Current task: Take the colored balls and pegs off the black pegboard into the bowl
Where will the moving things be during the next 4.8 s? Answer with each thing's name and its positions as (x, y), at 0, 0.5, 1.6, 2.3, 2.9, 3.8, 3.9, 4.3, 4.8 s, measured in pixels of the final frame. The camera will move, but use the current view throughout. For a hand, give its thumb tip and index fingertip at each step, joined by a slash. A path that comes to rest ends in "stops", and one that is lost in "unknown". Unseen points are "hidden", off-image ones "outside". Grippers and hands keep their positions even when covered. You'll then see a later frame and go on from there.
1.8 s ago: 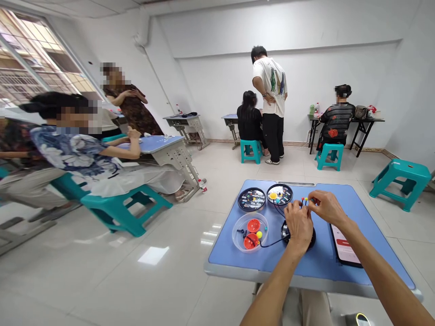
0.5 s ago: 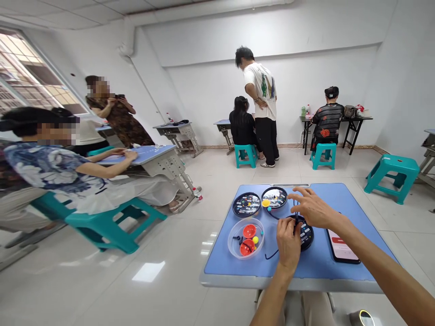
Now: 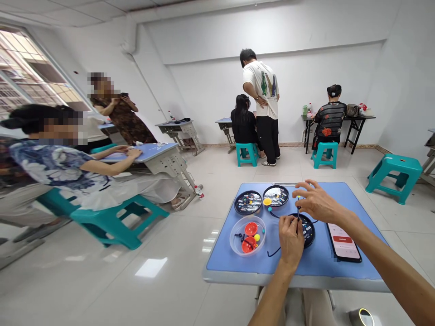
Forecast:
thin bent black rod: (303, 216) (307, 224) (250, 248) (243, 246) (281, 291) (254, 233) (253, 235) (255, 232) hidden
short black connector peg: (298, 217) (297, 224) (222, 251) (224, 249) (253, 306) (237, 236) (240, 236) (241, 231) hidden
left hand: (299, 221)/(303, 222) (298, 228)/(296, 215) (241, 245)/(243, 256) (239, 246)/(243, 256) (255, 308)/(257, 307) (237, 239)/(240, 231) (239, 240)/(242, 238) (242, 237)/(245, 243) (305, 249)/(303, 233)
right hand: (299, 207)/(300, 213) (306, 223)/(307, 234) (265, 221)/(263, 229) (244, 246)/(244, 250) (264, 312)/(264, 318) (258, 232)/(259, 231) (258, 233)/(258, 231) (258, 231)/(262, 231) (324, 210)/(325, 204)

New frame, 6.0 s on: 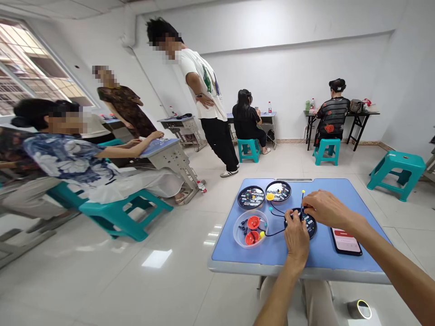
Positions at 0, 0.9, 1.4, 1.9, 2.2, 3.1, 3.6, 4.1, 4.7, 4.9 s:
small teal ball: hidden (300, 230) (287, 252) (270, 228) (262, 216) hidden hidden hidden hidden hidden
thin bent black rod: hidden (286, 241) (279, 262) (245, 266) (224, 256) (267, 253) (278, 267) (299, 220) (258, 216) hidden
black connector peg: hidden (269, 243) hidden hidden hidden (247, 264) hidden hidden (241, 226) (242, 225)
left hand: (300, 222)/(300, 212) (276, 239)/(278, 238) (275, 265)/(279, 275) (233, 275)/(232, 304) (215, 266)/(217, 282) (253, 268)/(256, 257) unknown
right hand: (310, 206)/(311, 214) (302, 234)/(298, 233) (280, 257)/(282, 262) (246, 249)/(257, 262) (262, 218)/(260, 220) (265, 246)/(270, 259) (267, 262)/(269, 278) (292, 218)/(292, 229) (263, 217)/(263, 221) (262, 222)/(262, 223)

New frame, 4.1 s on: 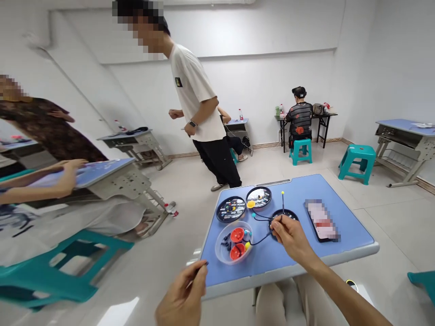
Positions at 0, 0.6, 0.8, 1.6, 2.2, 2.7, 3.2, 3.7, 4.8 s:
small yellow ball: (283, 193) (283, 193) (283, 193) (283, 193) (283, 193) (288, 195) (292, 196) hidden (290, 230)
thin bent black rod: (280, 220) (240, 227) hidden hidden hidden hidden hidden hidden hidden
thin bent black rod: (283, 203) (283, 203) (283, 203) (283, 203) (283, 203) (287, 205) (290, 206) hidden (276, 240)
long black connector peg: (283, 217) (283, 217) (283, 217) (283, 217) (283, 216) (283, 216) (285, 215) hidden (258, 251)
right hand: (273, 220)/(274, 231) (246, 226)/(246, 230) (245, 232)/(246, 233) (289, 203)/(288, 207) (286, 215)/(283, 220) (287, 198)/(286, 199) (291, 197)/(291, 200) (288, 213)/(289, 220) (289, 235)/(281, 228)

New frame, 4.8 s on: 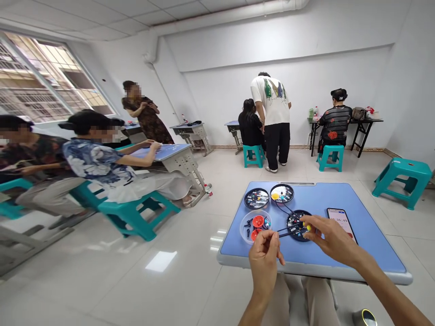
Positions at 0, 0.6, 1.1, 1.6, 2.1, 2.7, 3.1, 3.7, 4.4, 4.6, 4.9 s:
small yellow ball: (309, 227) (283, 244) hidden hidden hidden hidden hidden hidden hidden hidden hidden
thin bent black rod: (294, 232) (277, 253) (246, 242) (262, 239) (279, 253) (271, 220) (248, 219) hidden hidden hidden hidden
long black connector peg: (277, 235) (255, 260) (219, 263) (240, 256) (250, 259) (215, 240) (236, 222) hidden hidden hidden hidden
left hand: (278, 232)/(277, 238) (278, 254)/(281, 263) (243, 248)/(245, 254) (264, 246)/(267, 250) (263, 255)/(265, 262) (221, 236)/(221, 248) (247, 222)/(236, 238) (264, 228)/(267, 234) (299, 225)/(299, 225) stops
right hand: (307, 231)/(300, 223) (280, 243)/(281, 252) (248, 226)/(253, 230) (263, 238)/(265, 248) (272, 257)/(275, 273) (268, 228)/(278, 242) (251, 220)/(254, 225) (297, 205)/(300, 210) (294, 214)/(298, 218) stops

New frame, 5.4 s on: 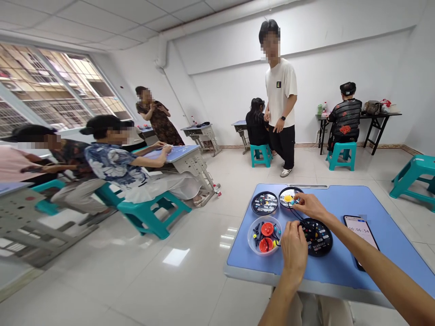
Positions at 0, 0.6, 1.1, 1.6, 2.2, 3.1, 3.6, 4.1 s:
small teal ball: (298, 201) hidden hidden hidden (276, 234) (276, 234) hidden hidden
thin bent black rod: hidden (292, 211) hidden hidden (301, 217) (310, 192) (301, 258) (324, 257)
long black connector peg: hidden hidden hidden hidden hidden (319, 217) (277, 289) (233, 317)
left hand: (298, 227)/(302, 223) (290, 207)/(296, 207) (294, 214)/(299, 212) (298, 230)/(300, 224) (312, 235)/(310, 233) (321, 242)/(308, 226) (274, 296)/(281, 288) outside
right hand: (295, 206)/(294, 204) (294, 204)/(295, 207) (286, 207)/(281, 209) (259, 226)/(262, 226) (307, 220)/(313, 224) (310, 210)/(321, 215) (293, 263)/(295, 270) (323, 251)/(330, 266)

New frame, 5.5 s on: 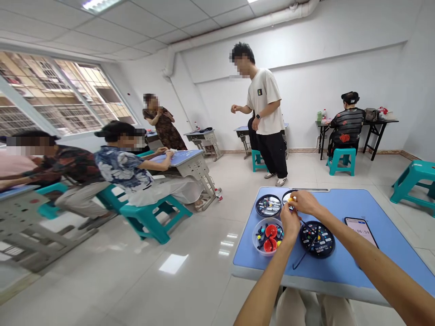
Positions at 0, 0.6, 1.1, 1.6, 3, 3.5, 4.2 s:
yellow ringed ball: (291, 201) (295, 199) (268, 226) (261, 238) stops
thin bent black rod: (298, 216) (301, 218) hidden hidden (293, 200) (287, 227) (206, 266)
long black connector peg: (309, 227) (309, 227) hidden hidden (317, 230) (316, 243) (292, 305)
right hand: (292, 202)/(291, 201) (294, 200)/(293, 201) (271, 228)/(271, 228) (289, 211)/(289, 214) (328, 238)/(323, 238) (331, 247)/(323, 248) (303, 320)/(288, 318)

